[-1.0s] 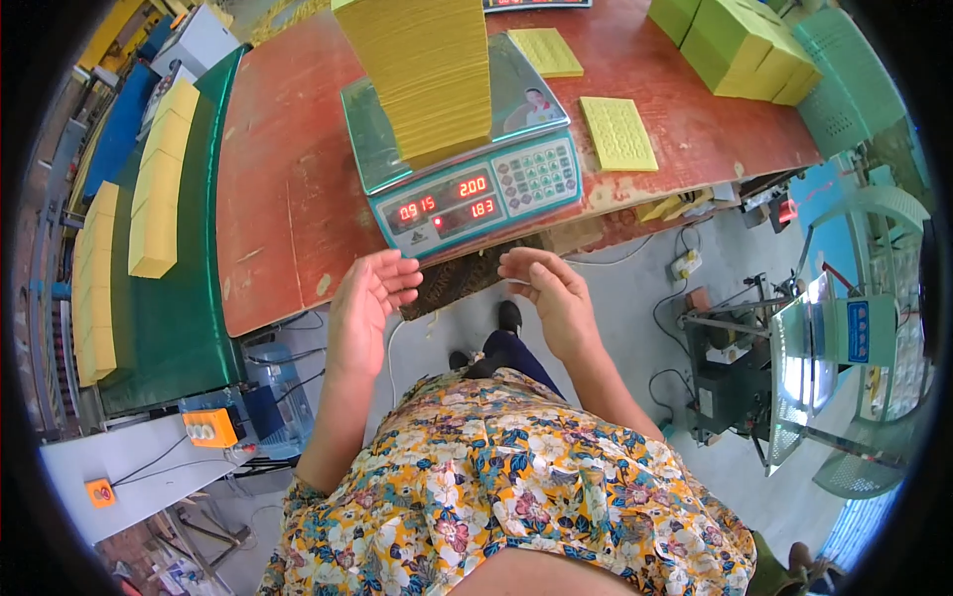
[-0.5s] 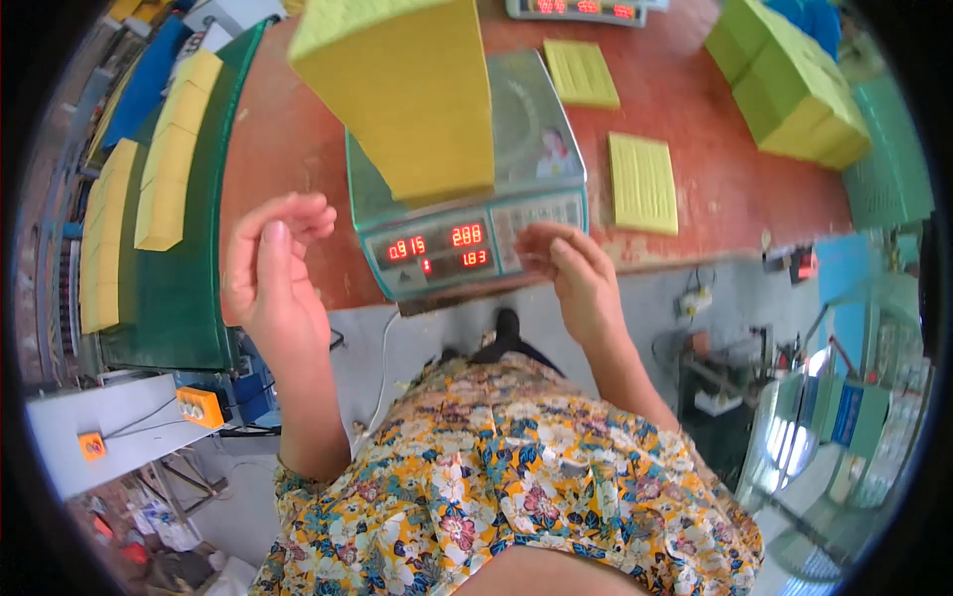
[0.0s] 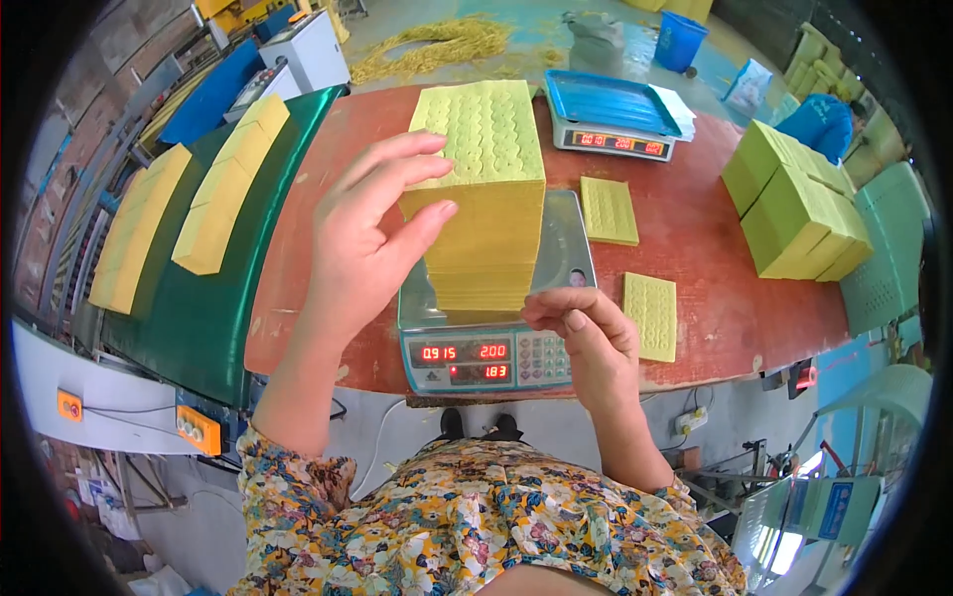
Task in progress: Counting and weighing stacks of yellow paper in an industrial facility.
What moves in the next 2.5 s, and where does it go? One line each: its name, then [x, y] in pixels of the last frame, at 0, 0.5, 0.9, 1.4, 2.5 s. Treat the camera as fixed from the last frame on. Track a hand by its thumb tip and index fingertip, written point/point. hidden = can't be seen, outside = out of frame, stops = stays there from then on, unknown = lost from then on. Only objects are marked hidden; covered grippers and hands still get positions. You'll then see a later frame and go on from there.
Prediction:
thin bundle of embossed yellow paper sheets: [474, 133] [471, 124] [563, 271] [657, 317] [649, 311]
left hand: [440, 207]/[442, 172] [449, 178]/[444, 170] [516, 367]/[517, 358] [566, 414]/[587, 386] [363, 260]/[383, 246]
right hand: [570, 315]/[544, 303] [540, 328]/[520, 314] [612, 332]/[597, 289] [676, 334]/[679, 316] [589, 281]/[587, 260]

